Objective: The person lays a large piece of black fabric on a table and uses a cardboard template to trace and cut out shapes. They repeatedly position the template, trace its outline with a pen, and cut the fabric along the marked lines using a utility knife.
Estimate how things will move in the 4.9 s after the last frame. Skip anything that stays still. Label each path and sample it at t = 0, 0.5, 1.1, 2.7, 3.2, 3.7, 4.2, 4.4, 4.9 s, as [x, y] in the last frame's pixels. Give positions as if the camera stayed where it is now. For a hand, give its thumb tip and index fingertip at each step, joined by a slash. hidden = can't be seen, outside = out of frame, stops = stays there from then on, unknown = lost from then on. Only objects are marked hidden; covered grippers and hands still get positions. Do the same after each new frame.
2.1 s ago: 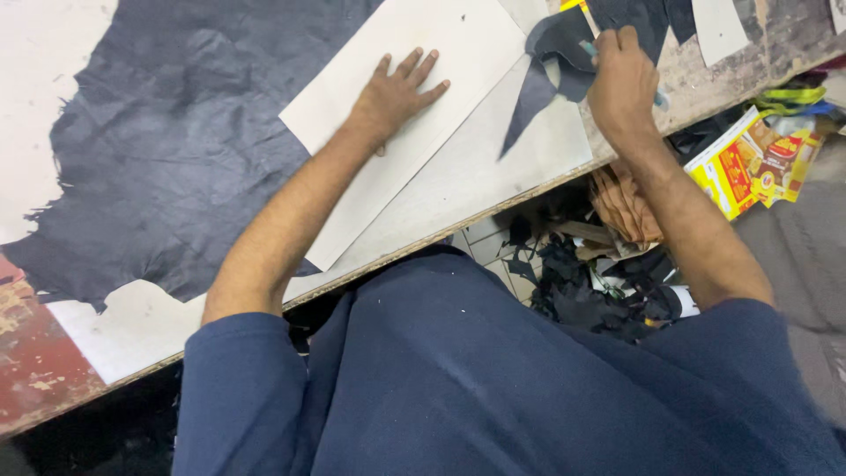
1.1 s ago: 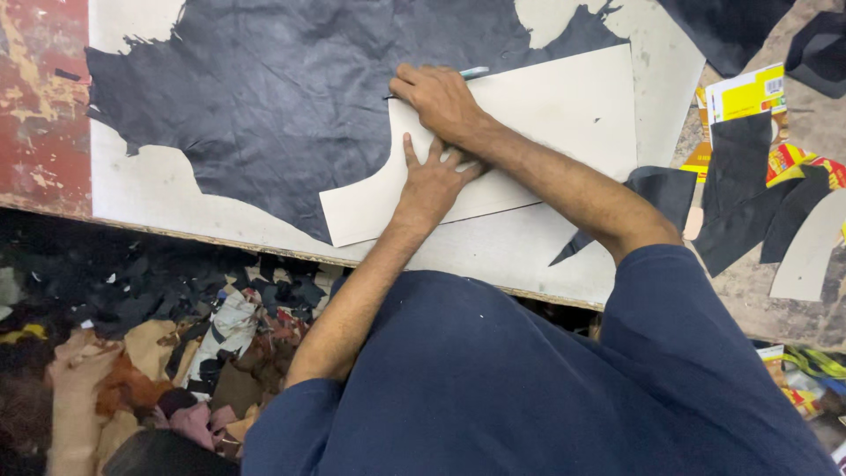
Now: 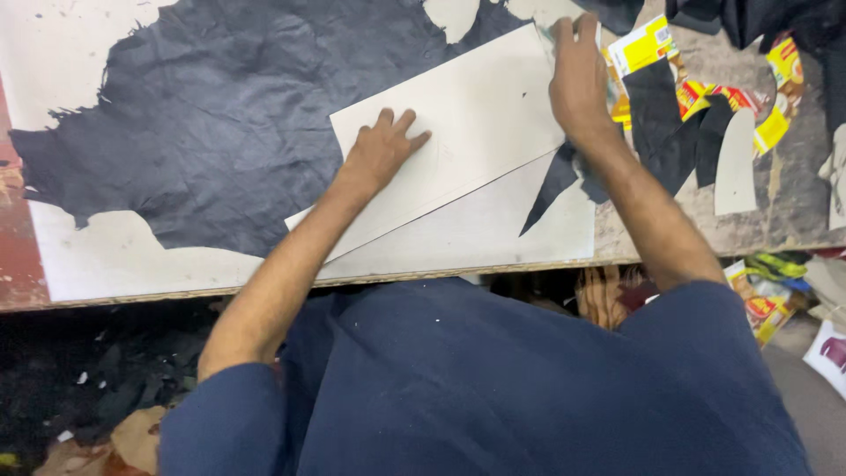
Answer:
white cardboard template: [443, 139] [447, 165] [438, 191] [393, 220] [424, 163] [423, 149] [511, 235] [506, 191] [780, 362]
teal utility knife: [611, 90] [365, 157] [370, 188] hidden [452, 238] [489, 231] [526, 224] stops
left hand: [403, 143]/[426, 130] [431, 127]/[419, 122] [435, 150]/[443, 147] [349, 225]/[427, 169] [368, 209]/[398, 134] [365, 119]/[365, 89] [317, 225]/[337, 224] [343, 146]/[352, 122] [450, 197]/[475, 169]
right hand: [562, 68]/[547, 46] [353, 153]/[358, 138] [364, 193]/[369, 180] [334, 295]/[329, 274] [451, 257]/[454, 243] [514, 171]/[548, 141] [566, 189]/[581, 146] [611, 222]/[621, 199] [725, 371]/[755, 411]

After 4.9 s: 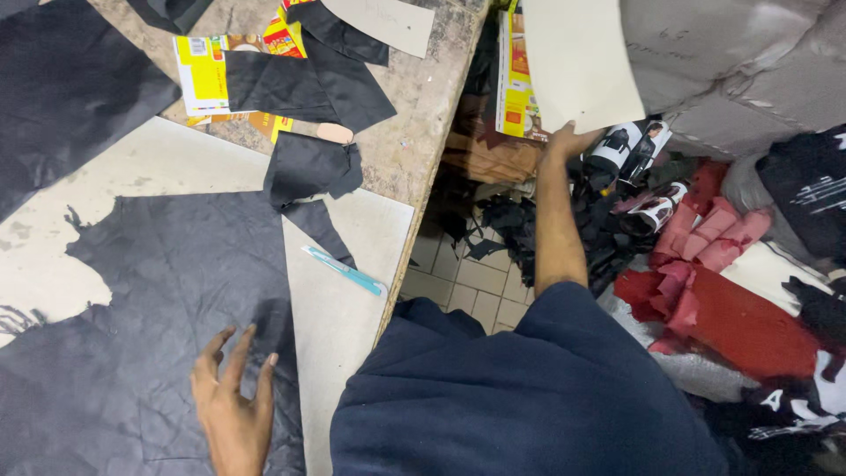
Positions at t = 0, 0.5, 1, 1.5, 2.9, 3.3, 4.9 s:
white cardboard template: [582, 59] [502, 61] stops
large black leather hide: [159, 337] [159, 337] [159, 337] [159, 337] [159, 337] [159, 337] outside
cut black leather panel: [66, 106] [66, 106] [66, 106] outside [217, 336] [204, 329] outside
left hand: [272, 359]/[250, 327] [268, 388]/[244, 365] [311, 353]/[290, 332] [120, 362]/outside [230, 458]/[191, 469] [250, 443]/[218, 467] outside
right hand: [574, 106]/[621, 96] [475, 125]/[481, 113] [175, 117]/[148, 115] [74, 273]/[57, 280] [217, 219]/[124, 183] [203, 204]/[185, 173] outside

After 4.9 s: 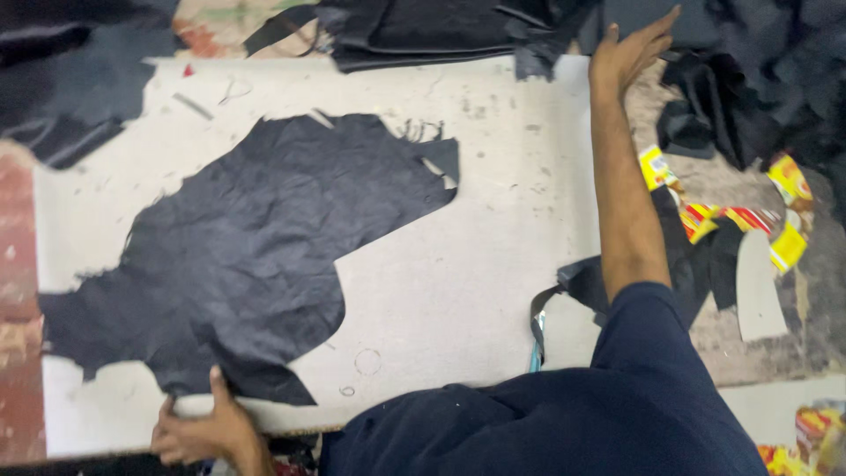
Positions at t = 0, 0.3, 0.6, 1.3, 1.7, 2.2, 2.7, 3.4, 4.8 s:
large black leather hide: [245, 251] [231, 279] [232, 282] [334, 284] [335, 283] [323, 291] stops
curved yellow printed cardboard template: hidden outside outside outside outside outside outside [391, 286] [410, 352]
left hand: [220, 374]/[176, 404] [227, 364]/[172, 378] [240, 343]/[166, 359] [241, 310]/[203, 282] [137, 307]/[86, 295] unknown
right hand: outside [391, 166]/[403, 127] [401, 146]/[410, 124] [502, 322]/[534, 293] [339, 299]/[371, 250] [228, 433]/[219, 417] [389, 381]/[429, 338] [489, 330]/[509, 316] [513, 397]/[522, 390]

